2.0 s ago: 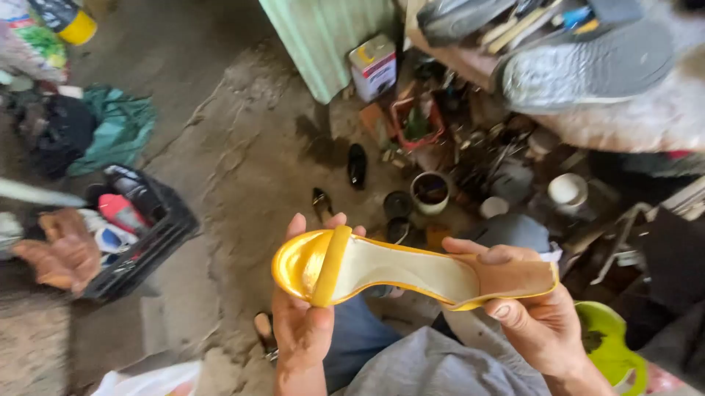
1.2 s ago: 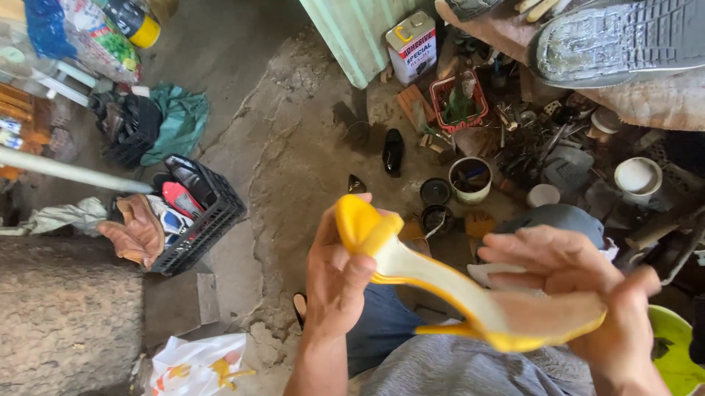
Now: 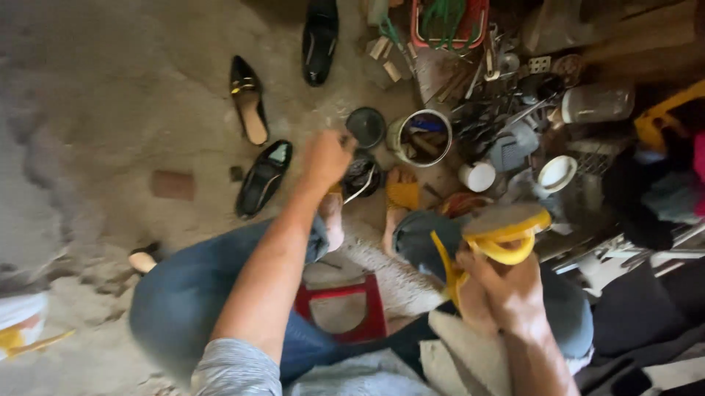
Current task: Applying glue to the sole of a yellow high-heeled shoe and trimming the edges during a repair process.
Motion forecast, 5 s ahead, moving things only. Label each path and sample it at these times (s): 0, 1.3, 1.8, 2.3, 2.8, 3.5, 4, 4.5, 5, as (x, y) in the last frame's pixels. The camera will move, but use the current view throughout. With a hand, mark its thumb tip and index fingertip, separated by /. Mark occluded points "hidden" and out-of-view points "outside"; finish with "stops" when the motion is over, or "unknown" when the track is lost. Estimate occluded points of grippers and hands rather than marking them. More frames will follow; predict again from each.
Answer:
yellow high-heeled sandal: (490, 255) hidden (485, 335) outside outside outside outside outside outside
green-handled scissor blade: (397, 41) (401, 29) (281, 192) outside outside outside outside outside outside
left hand: (355, 141)/(350, 140) (384, 2)/(384, 14) (251, 157)/(256, 150) outside outside outside outside outside outside

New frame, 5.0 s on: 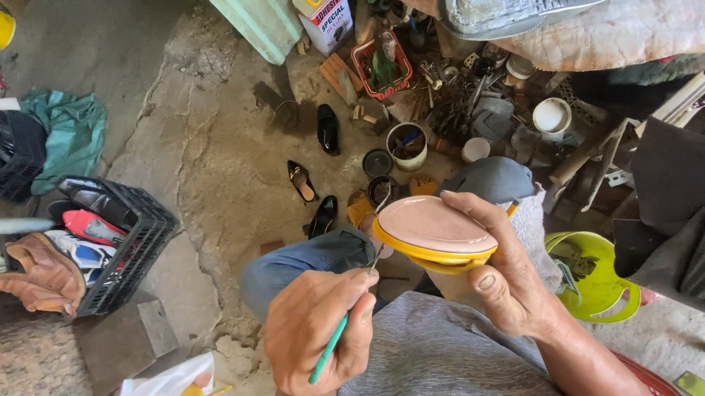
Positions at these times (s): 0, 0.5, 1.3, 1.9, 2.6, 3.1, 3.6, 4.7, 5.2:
yellow high-heeled sandal: (435, 235) (398, 134) (390, 104) (383, 99) (401, 223) (451, 217) (496, 195) (419, 168) (390, 230)
green-handled scissor blade: (346, 315) (303, 185) (377, 201) (339, 177) (272, 317) (282, 347) (319, 231) (311, 156) (276, 275)
left hand: (364, 301)/(361, 278) (306, 185)/(307, 181) (381, 194)/(381, 193) (336, 173)/(342, 183) (248, 328)/(273, 343) (250, 375)/(272, 356) (315, 230)/(321, 225) (312, 149)/(318, 160) (262, 285)/(278, 265)
right hand: (479, 277)/(453, 198) (419, 136)/(408, 101) (393, 92)/(399, 92) (388, 102)/(395, 86) (447, 248)/(398, 177) (505, 264)/(457, 165) (555, 199)/(500, 149) (445, 149)/(421, 145) (430, 244)/(390, 191)

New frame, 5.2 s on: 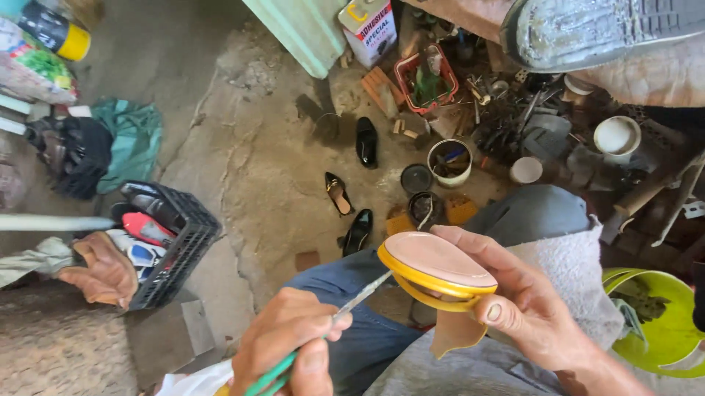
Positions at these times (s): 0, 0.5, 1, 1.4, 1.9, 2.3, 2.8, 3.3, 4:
yellow high-heeled sandal: (438, 277) (445, 304) (451, 298) (471, 290) (477, 293) (482, 296) (482, 293) (481, 286) (572, 280)
green-handled scissor blade: (324, 330) (339, 372) (352, 364) (382, 359) (396, 358) (401, 362) (401, 353) (401, 339) (373, 351)
left hand: (311, 341)/(326, 319) (340, 377)/(353, 345) (368, 354)/(374, 338) (406, 364)/(397, 345) (415, 352)/(412, 350) (419, 356)/(414, 354) (422, 353)/(415, 351) (419, 336)/(415, 335) (320, 347)/(325, 345)
right hand: (487, 305)/(437, 231) (499, 339)/(445, 251) (511, 328)/(445, 248) (532, 311)/(460, 237) (532, 322)/(464, 241) (533, 322)/(465, 245) (530, 319)/(471, 242) (522, 305)/(469, 239) (648, 235)/(531, 212)

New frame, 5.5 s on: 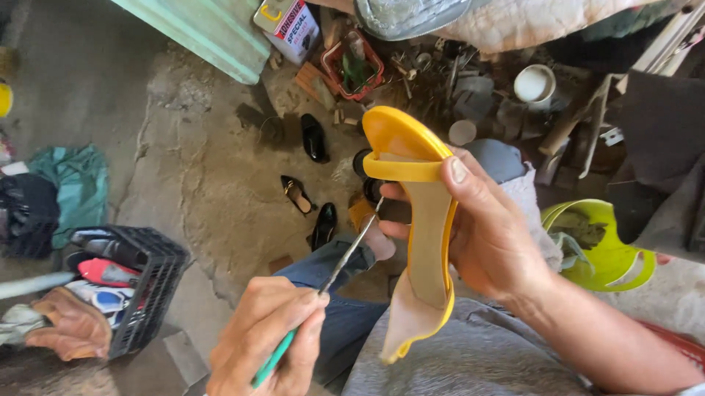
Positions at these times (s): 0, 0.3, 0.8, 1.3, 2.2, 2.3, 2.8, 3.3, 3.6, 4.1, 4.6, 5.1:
yellow high-heeled sandal: (424, 220) (418, 214) (422, 213) (409, 232) (406, 225) (409, 222) (410, 222) (404, 231) (405, 219) (392, 199) (346, 120) (357, 111)
green-handled scissor blade: (319, 295) (308, 303) (308, 317) (300, 304) (305, 292) (311, 292) (311, 288) (305, 285) (318, 278) (298, 262) (298, 203) (368, 201)
left hand: (313, 313)/(314, 299) (310, 317)/(301, 307) (308, 338)/(307, 317) (315, 301)/(313, 283) (329, 287)/(326, 273) (332, 289)/(327, 271) (333, 286)/(325, 282) (329, 280)/(323, 277) (335, 273)/(332, 270) (305, 264)/(306, 260) (308, 199)/(310, 197) (368, 198)/(368, 195)
right hand: (452, 167)/(417, 151) (429, 169)/(388, 149) (447, 262)/(424, 169) (441, 280)/(411, 178) (438, 268)/(408, 168) (440, 263)/(410, 165) (438, 264)/(411, 164) (428, 272)/(397, 169) (428, 253)/(396, 160) (406, 228)/(386, 154) (344, 122)/(342, 98) (352, 117)/(358, 94)

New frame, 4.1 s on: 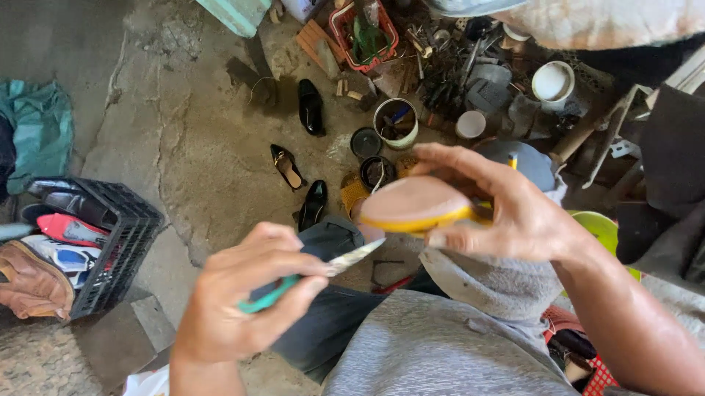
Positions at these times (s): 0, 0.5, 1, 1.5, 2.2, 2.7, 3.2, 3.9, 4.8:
yellow high-heeled sandal: (422, 207) (367, 102) (375, 90) (367, 90) (349, 111) (352, 122) stops
green-handled scissor blade: (314, 275) (296, 184) (364, 184) (374, 185) (262, 183) (273, 154) (290, 134) (295, 141) (316, 151)
left hand: (322, 278)/(324, 273) (308, 181)/(310, 179) (365, 181)/(365, 178) (374, 186)/(372, 184) (255, 175)/(262, 183) (265, 151)/(271, 149) (292, 130)/(293, 127) (308, 139)/(304, 130) (324, 151)/(324, 141)
right hand: (438, 244)/(418, 152) (367, 104)/(364, 74) (370, 97)/(378, 70) (362, 110)/(369, 74) (361, 132)/(343, 86) (364, 144)/(332, 100) (363, 145)/(335, 100) (361, 154)/(336, 100) (362, 155)/(338, 95)

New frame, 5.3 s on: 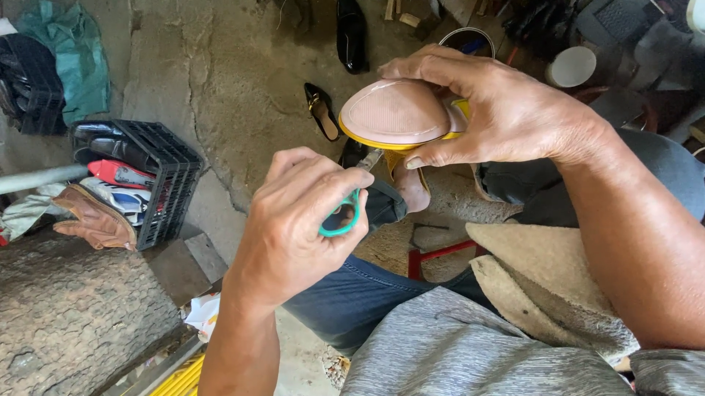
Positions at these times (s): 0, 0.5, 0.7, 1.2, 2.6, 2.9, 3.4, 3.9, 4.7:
yellow high-heeled sandal: (399, 119) (400, 115) (412, 91) (420, 251) (450, 364) (466, 320) (459, 319) (429, 377) (428, 370)
green-handled scissor blade: (355, 188) (351, 187) (291, 182) (277, 369) outside outside (315, 338) (326, 302) (336, 306)
left hand: (363, 184)/(365, 182) (360, 186)/(361, 181) (294, 191)/(292, 178) (292, 377)/(279, 375) outside outside (289, 351)/(301, 333) (303, 315)/(317, 298) (308, 315)/(324, 304)
right hand: (415, 168)/(385, 77) (417, 164)/(391, 71) (427, 141)/(409, 34) (443, 320)/(393, 190) outside/(418, 303) (496, 390)/(492, 218) (530, 253)/(403, 236) (492, 297)/(380, 296) (482, 290)/(376, 264)

